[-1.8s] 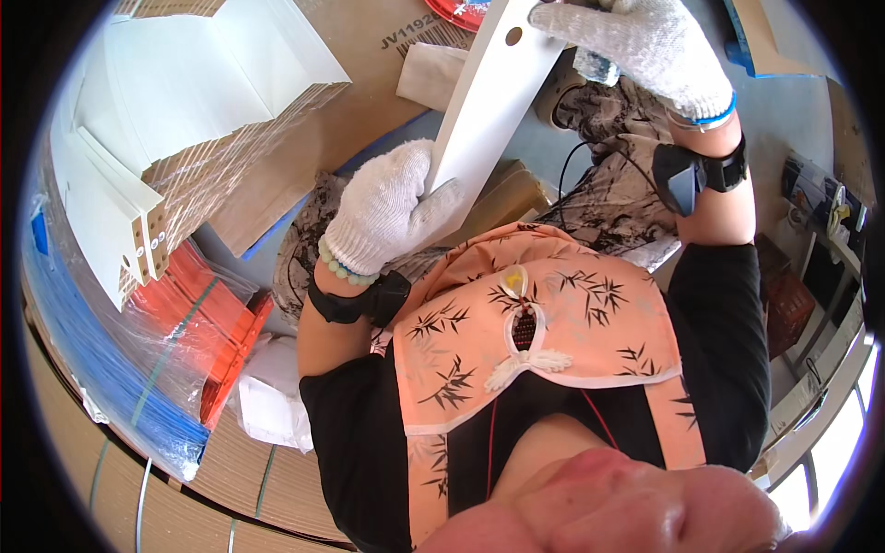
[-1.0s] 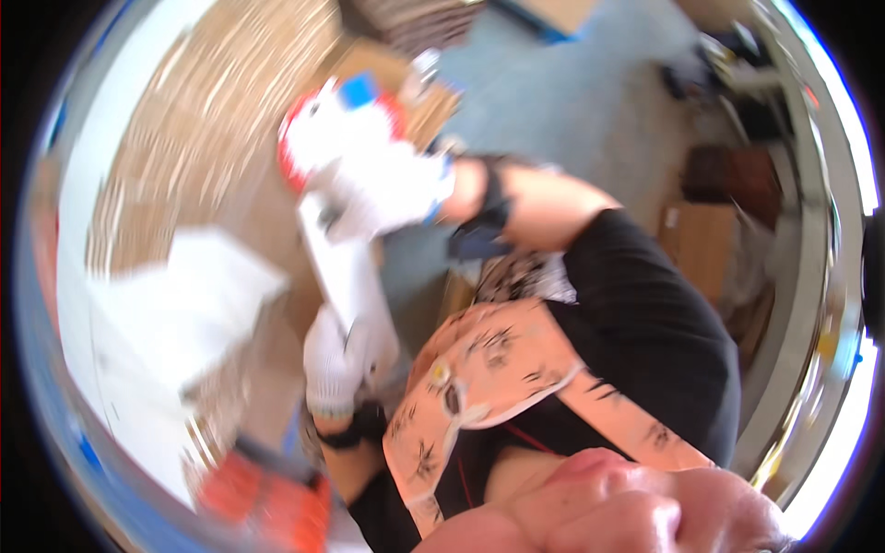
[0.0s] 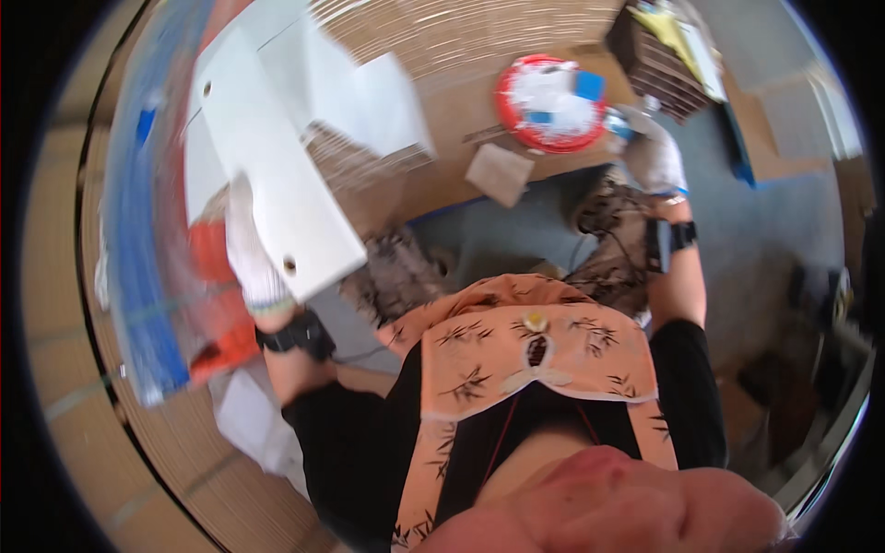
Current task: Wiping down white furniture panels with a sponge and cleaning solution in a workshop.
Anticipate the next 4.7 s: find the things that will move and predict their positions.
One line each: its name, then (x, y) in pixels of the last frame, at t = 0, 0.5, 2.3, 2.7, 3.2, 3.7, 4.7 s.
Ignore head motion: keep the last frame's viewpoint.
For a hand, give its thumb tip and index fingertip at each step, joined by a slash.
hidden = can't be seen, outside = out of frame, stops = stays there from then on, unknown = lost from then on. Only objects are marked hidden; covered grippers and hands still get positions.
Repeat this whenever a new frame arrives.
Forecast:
white panel with two round holes: (274, 173) (221, 142) (227, 113) stops
white panel with two round holes: (391, 104) (391, 104) (385, 107) (387, 106) (389, 101) (462, 128) (485, 148)
small blue scraper tool: (618, 126) (610, 125) (569, 128) (573, 131) (564, 130) (474, 86) outside
left hand: (237, 200)/(245, 170) (214, 148)/(224, 139) (375, 139)/(385, 143) (360, 141)/(362, 143) (399, 142)/(397, 146) (460, 219)/(478, 201) (483, 161)/(496, 146)
right hand: (638, 113)/(618, 102) (622, 114)/(607, 107) (585, 114)/(566, 108) (587, 119)/(569, 111) (579, 119)/(566, 105) (489, 93)/(475, 54) outside

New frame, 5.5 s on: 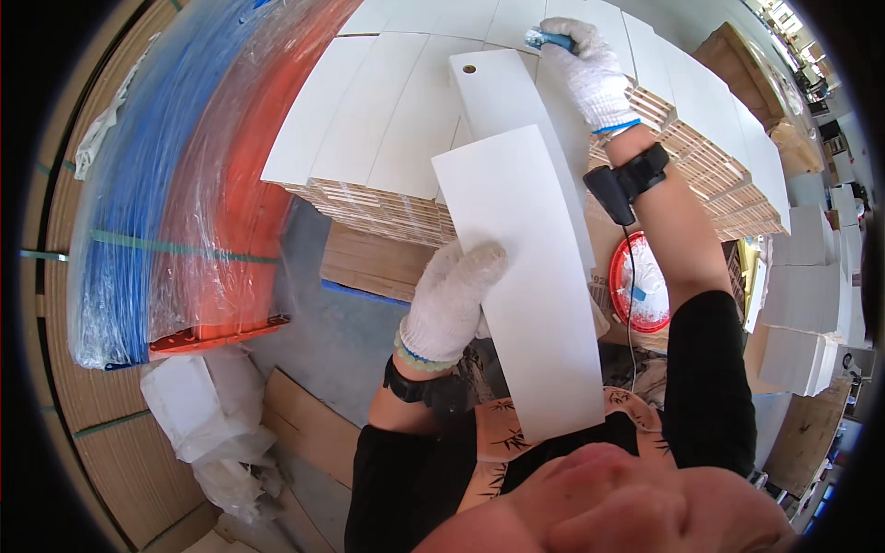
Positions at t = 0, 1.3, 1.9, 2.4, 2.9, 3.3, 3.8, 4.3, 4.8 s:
white panel with two round holes: (532, 270) (533, 281) (534, 282) (534, 283) (534, 286) (536, 290) (536, 295) (540, 315) (536, 323)
small blue scraper tool: (549, 39) (550, 40) (548, 40) (546, 37) (542, 37) (527, 35) (538, 26) (603, 47) (567, 34)
left hand: (484, 246)/(509, 230) (497, 265)/(526, 252) (500, 266)/(531, 254) (501, 264)/(533, 255) (499, 263)/(534, 255) (502, 263)/(538, 258) (510, 258)/(542, 261) (509, 264)/(543, 273) (504, 269)/(534, 271)
right hand: (545, 46)/(546, 30) (541, 47)/(543, 33) (538, 44)/(542, 37) (538, 48)/(546, 40) (540, 42)/(551, 40) (533, 44)/(542, 34) (543, 41)/(550, 37) (600, 54)/(605, 45) (585, 28)/(572, 25)

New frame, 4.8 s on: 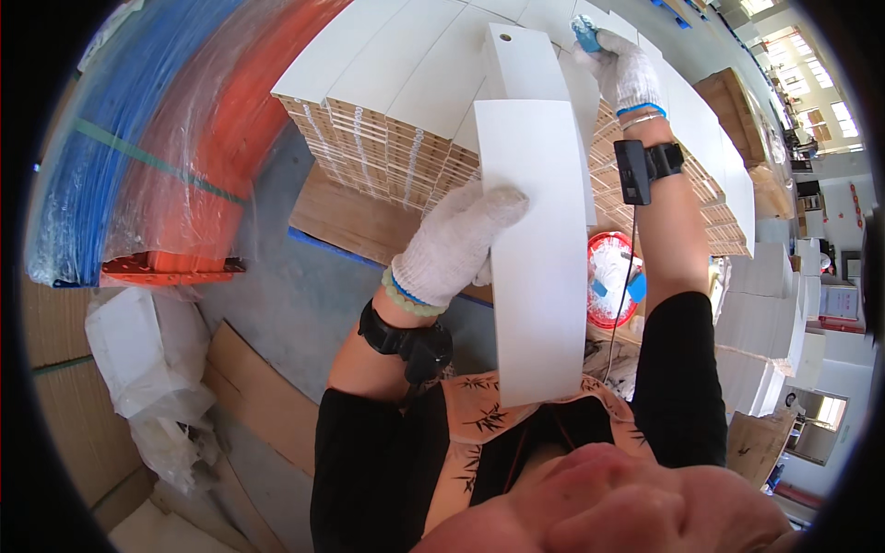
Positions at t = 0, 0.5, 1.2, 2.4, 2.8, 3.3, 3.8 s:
white panel with two round holes: (538, 246) (537, 236) (538, 238) (588, 327) (606, 331) (601, 299) (595, 300)
small blue scraper tool: (586, 35) (546, 22) (560, 31) (601, 338) (617, 332) (634, 326) (614, 338)
left hand: (522, 189)/(538, 206) (525, 196)/(544, 213) (526, 195)/(543, 215) (588, 273)/(613, 303) (611, 283)/(620, 329) (602, 261)/(610, 291) (599, 265)/(603, 293)
right hand: (603, 33)/(592, 28) (567, 21)/(565, 18) (574, 28)/(573, 25) (624, 341)/(628, 306) (680, 275)/(679, 262) (642, 321)/(635, 286) (623, 335)/(616, 295)

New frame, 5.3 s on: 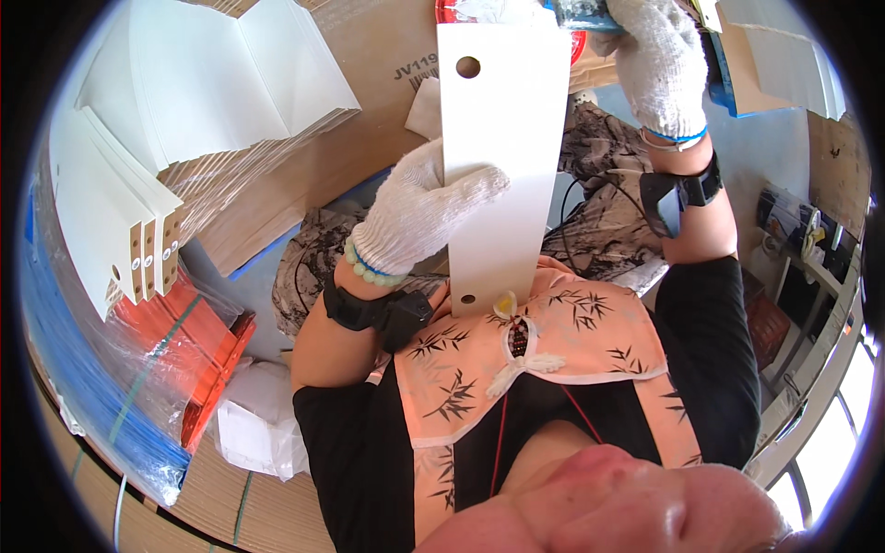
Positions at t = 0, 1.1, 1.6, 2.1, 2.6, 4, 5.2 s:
white panel with two round holes: (502, 163) (502, 165) (505, 166) (502, 165) (502, 166) (447, 94) (446, 56)
small blue scraper tool: (584, 14) (587, 24) (597, 28) (581, 35) (576, 35) (563, 32) (612, 22)
left hand: (497, 178)/(499, 161) (495, 176)/(498, 164) (498, 178)/(497, 160) (500, 173)/(503, 163) (498, 175)/(502, 162) (385, 69)/(393, 53) (450, 95)/(470, 64)
right hand: (617, 1)/outside (620, 15)/(590, 1) (621, 23)/(599, 9) (609, 21)/(588, 12) (605, 24)/(583, 17) (592, 25)/(582, 5) (634, 50)/(624, 7)

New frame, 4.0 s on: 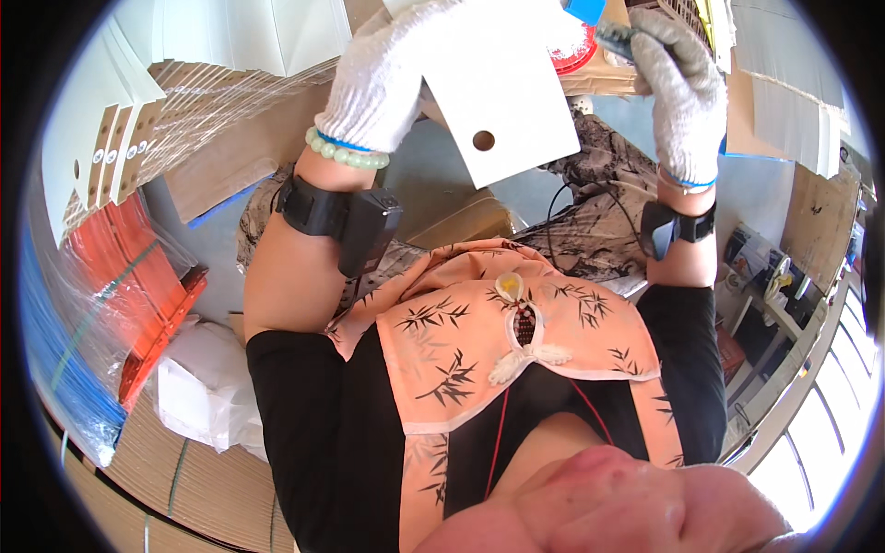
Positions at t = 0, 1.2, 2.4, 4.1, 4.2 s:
white panel with two round holes: (491, 62) (516, 21) (416, 20) (450, 55) (449, 56)
small blue scraper tool: (617, 40) (668, 45) (667, 7) hidden hidden
left hand: (440, 19)/(447, 9) (513, 57)/(532, 37) outside/(510, 2) outside outside
right hand: (647, 42)/(642, 22) (681, 75)/(683, 36) (705, 21)/outside (681, 33)/(653, 5) (681, 32)/(653, 5)

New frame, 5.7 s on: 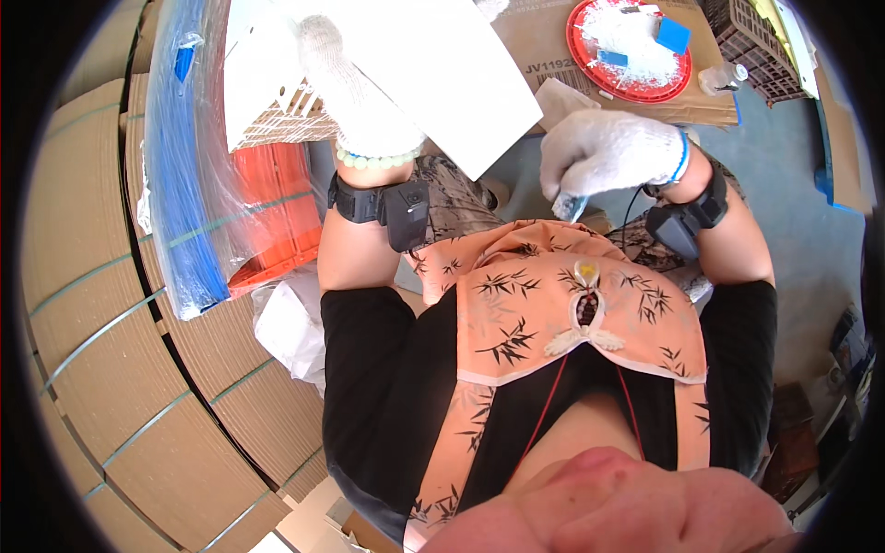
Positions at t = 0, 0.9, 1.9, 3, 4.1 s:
white panel with two round holes: (422, 55) (395, 36) (378, 54) (383, 57) (205, 79)
left hand: (287, 24)/outside (264, 41)/outside (260, 85)/(317, 4) (273, 51)/outside (199, 53)/(211, 63)
right hand: (566, 195)/(554, 185) (567, 176)/(498, 139) (576, 148)/(507, 109) (577, 148)/(510, 111) (607, 105)/(569, 60)

